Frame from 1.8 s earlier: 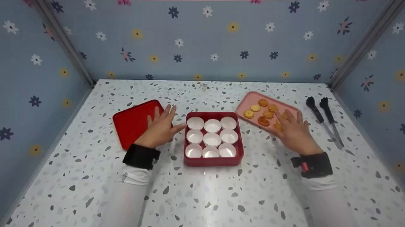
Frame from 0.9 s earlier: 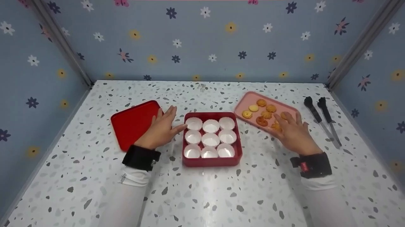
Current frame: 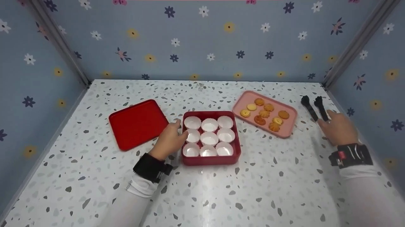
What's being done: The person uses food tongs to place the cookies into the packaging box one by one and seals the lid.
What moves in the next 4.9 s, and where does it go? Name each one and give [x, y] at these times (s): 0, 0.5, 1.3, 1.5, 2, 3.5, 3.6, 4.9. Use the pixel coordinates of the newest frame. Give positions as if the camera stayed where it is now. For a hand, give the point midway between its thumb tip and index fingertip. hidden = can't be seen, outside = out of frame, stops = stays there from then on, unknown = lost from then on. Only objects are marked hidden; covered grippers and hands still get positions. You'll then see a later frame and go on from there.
black-tipped metal tongs: [320, 117] [321, 118] [320, 115] [323, 106] [286, 101] [254, 103] [254, 103] [260, 96]
right hand: [315, 113] [319, 125] [322, 122] [322, 111] [289, 106] [255, 96] [256, 96] [263, 92]

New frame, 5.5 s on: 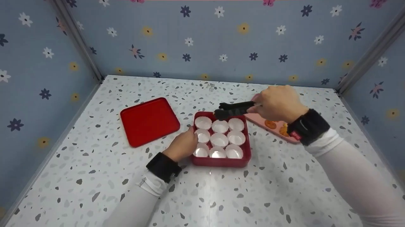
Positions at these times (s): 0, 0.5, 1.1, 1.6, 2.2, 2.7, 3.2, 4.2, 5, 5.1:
black-tipped metal tongs: [244, 108] [228, 119] [226, 120] [226, 120] [240, 106] [276, 100] [282, 112] [283, 111] [279, 106] [278, 105]
right hand: [248, 108] [232, 119] [228, 122] [228, 121] [243, 109] [275, 103] [284, 117] [285, 117] [280, 107] [278, 107]

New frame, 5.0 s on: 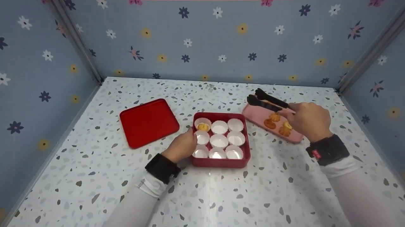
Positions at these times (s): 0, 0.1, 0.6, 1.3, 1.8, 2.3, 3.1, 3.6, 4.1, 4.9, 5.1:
black-tipped metal tongs: [278, 106] [277, 106] [258, 116] [243, 129] [243, 129] [247, 122] [289, 108] [292, 109] [289, 109] stops
plain pale yellow cookie: hidden hidden [231, 110] [218, 125] [219, 126] [218, 130] stops
right hand: [279, 107] [277, 107] [261, 119] [244, 129] [243, 130] [248, 125] [291, 111] [293, 111] [289, 110] stops

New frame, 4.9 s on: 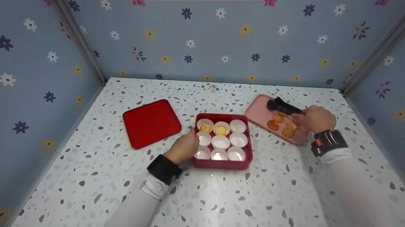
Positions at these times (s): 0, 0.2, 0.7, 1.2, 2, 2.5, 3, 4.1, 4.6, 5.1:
black-tipped metal tongs: [292, 110] [291, 109] [289, 111] [287, 112] [287, 108] [273, 112] [261, 126] [258, 128] [258, 128] [265, 117]
right hand: [292, 112] [292, 111] [290, 117] [288, 117] [286, 109] [275, 113] [263, 127] [258, 131] [259, 131] [268, 123]

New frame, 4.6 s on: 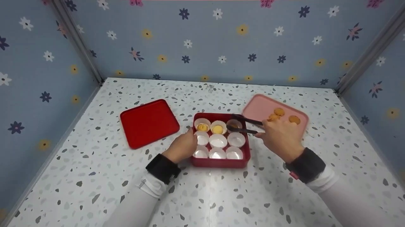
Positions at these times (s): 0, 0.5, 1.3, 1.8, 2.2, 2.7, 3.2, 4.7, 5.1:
black-tipped metal tongs: [256, 127] [262, 116] [296, 116] [293, 127] [292, 128] [292, 128] [292, 127] [289, 122] [281, 122]
right hand: [256, 130] [265, 121] [297, 119] [295, 129] [294, 130] [293, 129] [293, 128] [289, 125] [281, 124]

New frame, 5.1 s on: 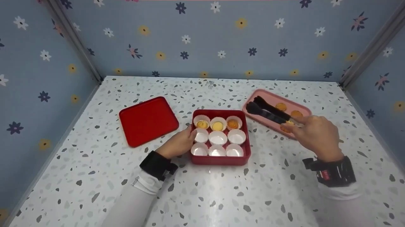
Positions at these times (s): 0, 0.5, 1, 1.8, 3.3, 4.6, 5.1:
black-tipped metal tongs: [282, 118] [240, 133] [228, 136] [224, 138] [299, 113] [293, 118] [294, 118]
dark orange-brown cookie: hidden hidden [199, 130] [199, 135] [200, 139] stops
left hand: [191, 123] [193, 130] stops
right hand: [282, 119] [240, 132] [225, 136] [224, 138] [300, 116] [294, 120] [293, 120]

